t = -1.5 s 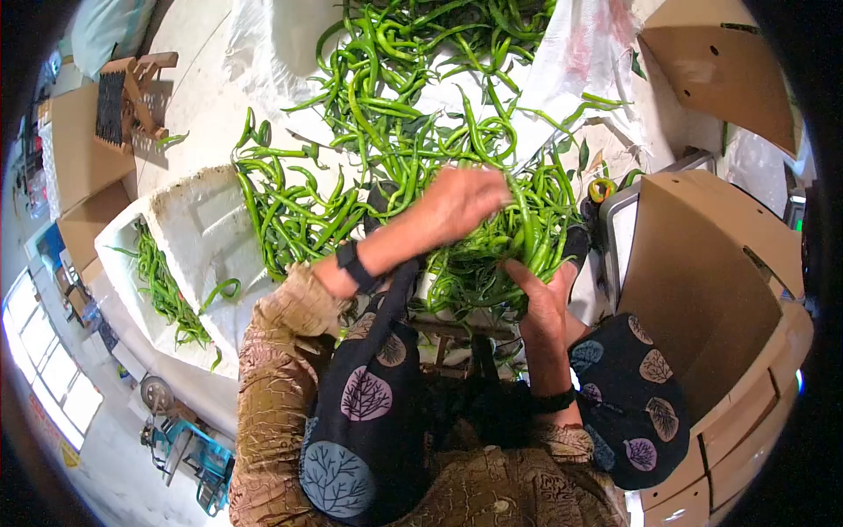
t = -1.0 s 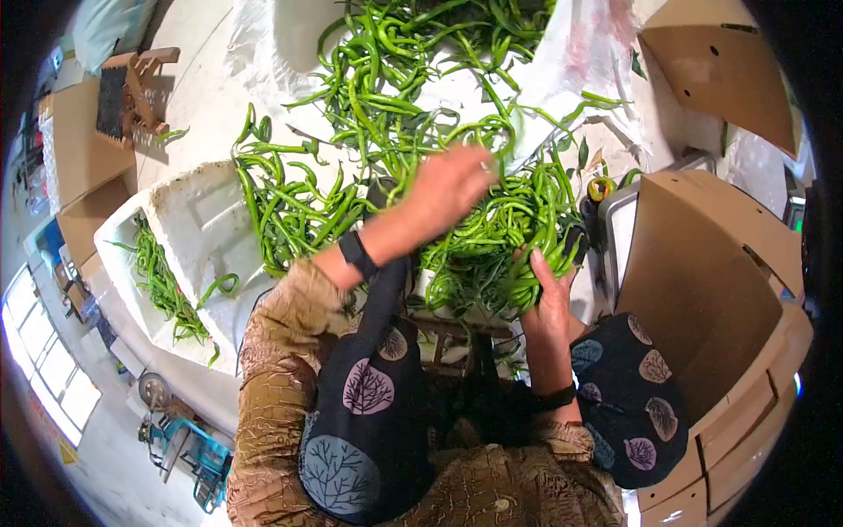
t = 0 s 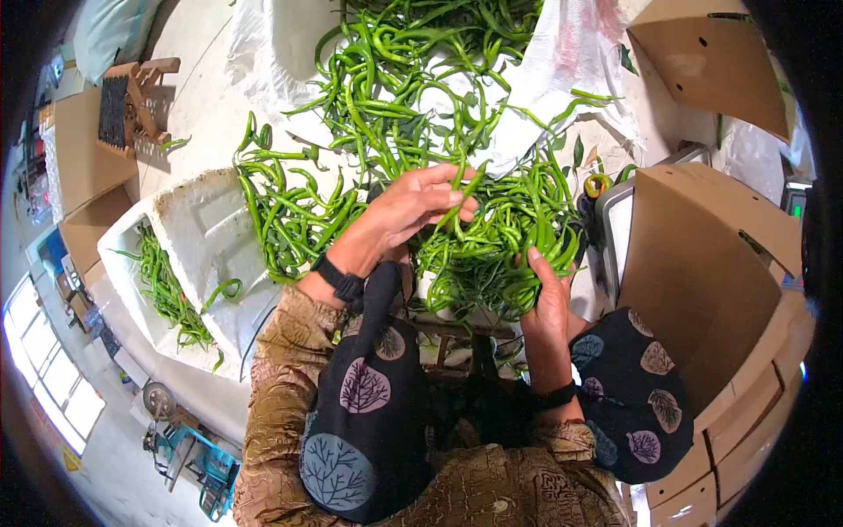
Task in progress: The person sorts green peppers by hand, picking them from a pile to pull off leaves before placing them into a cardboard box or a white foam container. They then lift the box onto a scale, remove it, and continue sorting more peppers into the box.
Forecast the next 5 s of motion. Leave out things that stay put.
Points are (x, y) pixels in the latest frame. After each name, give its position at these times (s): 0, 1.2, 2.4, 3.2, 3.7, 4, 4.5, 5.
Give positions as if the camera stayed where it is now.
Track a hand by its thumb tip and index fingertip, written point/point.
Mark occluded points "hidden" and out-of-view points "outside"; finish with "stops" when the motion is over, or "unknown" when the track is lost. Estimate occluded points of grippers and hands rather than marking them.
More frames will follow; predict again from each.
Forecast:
bunch of long green peppers: (543, 250) (698, 500) (730, 446) (728, 479) hidden hidden hidden hidden
small handful of thin green peppers: (458, 195) (406, 407) (177, 389) hidden hidden hidden hidden hidden
left hand: (461, 194)/(468, 186) (394, 436)/(414, 370) (178, 393)/(183, 372) (165, 331)/(157, 312) (201, 366)/(199, 342) (253, 311)/(252, 285) (373, 164)/(347, 148) (450, 247)/(451, 239)
right hand: (532, 252)/(548, 235) (698, 510)/(709, 487) (741, 449)/(747, 436) unknown

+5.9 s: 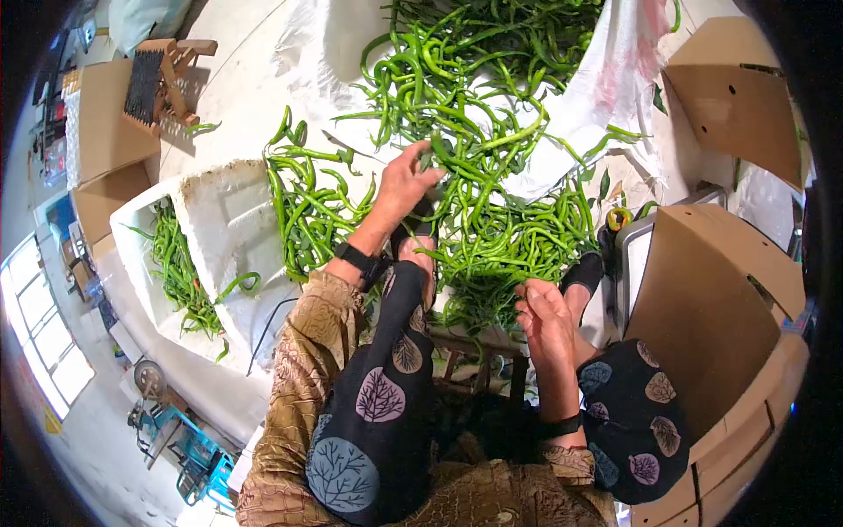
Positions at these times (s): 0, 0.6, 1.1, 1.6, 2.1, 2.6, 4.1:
left hand: (438, 174)/(428, 151) (458, 144)/(453, 129) (446, 127)/(437, 114) (461, 160)/(449, 150) (507, 192)/(492, 194) (449, 264)/(446, 263) (511, 279)/(508, 259)
right hand: (533, 288)/(525, 285) (579, 286)/(576, 280) (571, 288)/(567, 281) (557, 288)/(548, 282) (548, 289)/(540, 284) (539, 287)/(532, 279) (554, 279)/(542, 273)

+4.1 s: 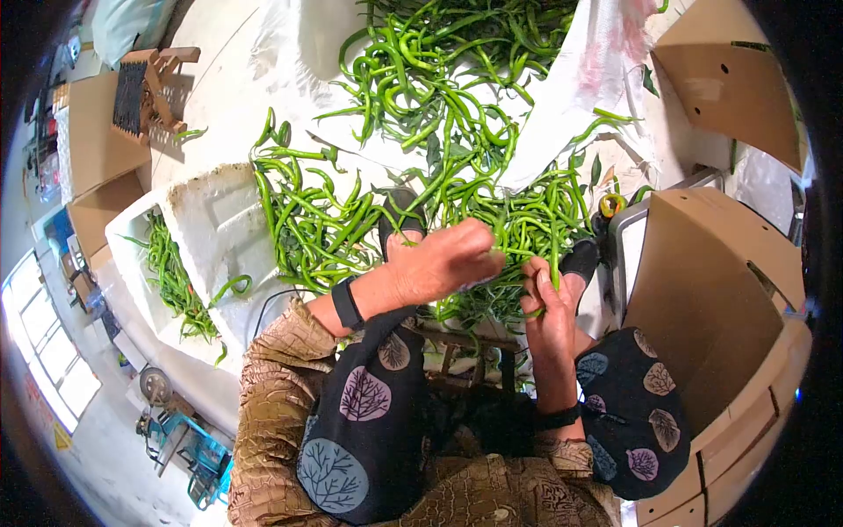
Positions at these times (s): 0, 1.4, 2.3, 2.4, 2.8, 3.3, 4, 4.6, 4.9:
bunch of curved green peppers: (548, 274) (552, 272) (552, 274) (556, 274) (557, 273) (570, 274) (594, 279) (599, 278) (587, 273)
left hand: (497, 272)/(493, 251) (351, 216)/(363, 205) (444, 215)/(454, 196) (468, 263)/(490, 233) (466, 143)/(469, 106) (403, 178)/(399, 170) (430, 189)/(428, 180) (492, 254)/(504, 211) (471, 190)/(467, 143)
right hand: (544, 270)/(531, 264) (541, 271)/(537, 271) (543, 275)/(538, 274) (547, 275)/(543, 272) (548, 274)/(544, 274) (557, 274)/(552, 273) (591, 275)/(585, 271) (593, 275)/(587, 277) (577, 269)/(580, 284)

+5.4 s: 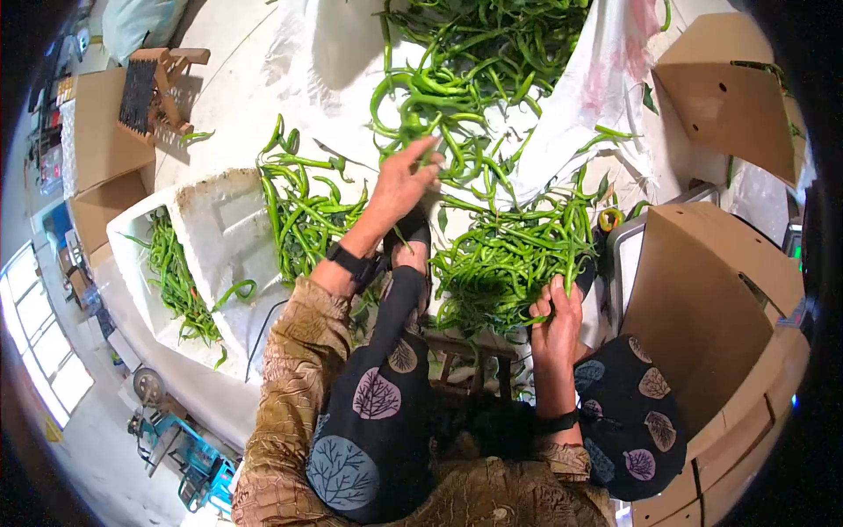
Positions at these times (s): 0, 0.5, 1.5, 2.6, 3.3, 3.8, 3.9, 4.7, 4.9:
bunch of curved green peppers: (566, 274) (556, 274) (545, 275) (542, 278) (544, 287) (540, 287) (542, 283) (531, 275) (535, 277)
left hand: (437, 177)/(433, 144) (485, 176)/(495, 163) (401, 155)/(394, 125) (450, 171)/(454, 153) (505, 221)/(499, 206) (513, 297)/(510, 288) (512, 300)/(513, 294) (500, 273)/(493, 265) (520, 278)/(513, 270)
right hand: (558, 281)/(558, 283) (547, 282)/(548, 287) (550, 282)/(525, 272) (528, 281)/(532, 273) (536, 281)/(542, 277) (539, 280)/(535, 275) (538, 276)/(543, 271) (518, 283)/(525, 270) (537, 283)/(535, 262)

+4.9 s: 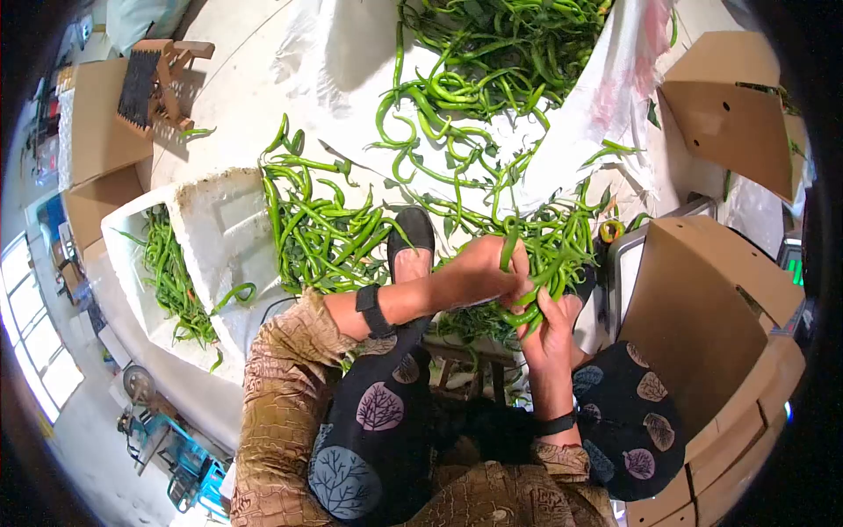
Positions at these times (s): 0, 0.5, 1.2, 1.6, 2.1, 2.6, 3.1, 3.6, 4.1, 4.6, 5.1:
bunch of curved green peppers: (541, 287) (533, 296) (537, 286) (526, 291) (530, 289) (578, 342) (593, 428) (566, 450) (549, 456) outside outside
handful of curly light green peppers: hidden hidden hidden (438, 117) (452, 155) (483, 328) outside (204, 439) (182, 445) outside outside
left hand: (530, 289)/(523, 281) (410, 111)/(413, 72) (499, 282)/(502, 264) (459, 125)/(448, 102) (444, 153)/(454, 136) (485, 348)/(533, 268) outside (178, 456)/(170, 417) (147, 453)/(146, 430) outside outside
right hand: (544, 293)/(542, 272) (527, 299)/(536, 280) (529, 293)/(536, 276) (525, 301)/(533, 280) (523, 312)/(537, 287) (581, 374)/(592, 323) (594, 452)/(615, 406) (583, 463)/(588, 436) (560, 473)/(575, 435) outside/(602, 525) outside

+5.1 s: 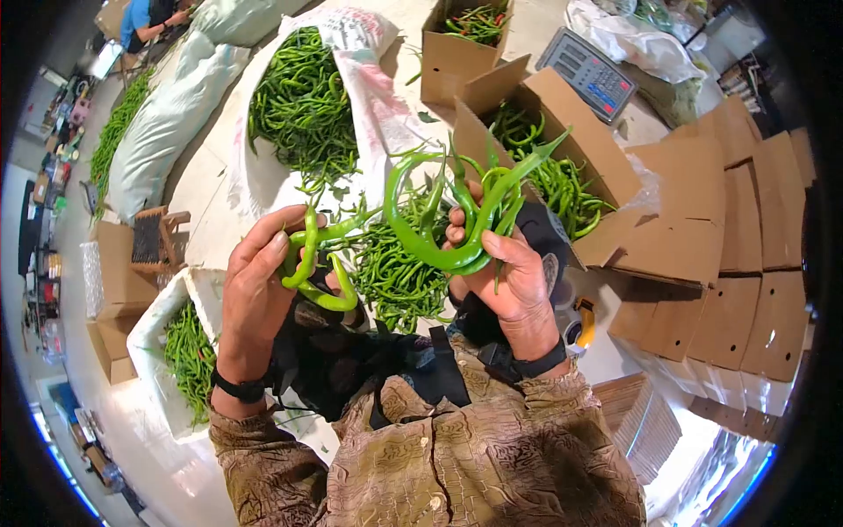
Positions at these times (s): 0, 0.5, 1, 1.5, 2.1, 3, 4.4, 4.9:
bunch of curved green peppers: (464, 215) (672, 137) (558, 156) hidden hidden hidden hidden hidden
handful of curly light green peppers: (320, 257) (458, 126) hidden hidden hidden hidden hidden hidden
white woven sack of peppers: (316, 116) (316, 116) (316, 116) (316, 116) (316, 116) (316, 116) (312, 141) (308, 138)
left hand: (283, 235)/(301, 206) (412, 86)/(437, 71) (463, 99)/(462, 93) (263, 184)/(271, 183) (308, 237)/(305, 240) (294, 241)/(288, 235) (309, 203)/(309, 186) (304, 139)/(299, 141)
right hand: (488, 239)/(470, 190) (678, 159)/(678, 126) (589, 153)/(584, 146) (482, 229)/(459, 217) (370, 222)/(367, 225) (369, 224)/(367, 228) (382, 136)/(389, 137) (359, 115)/(361, 120)

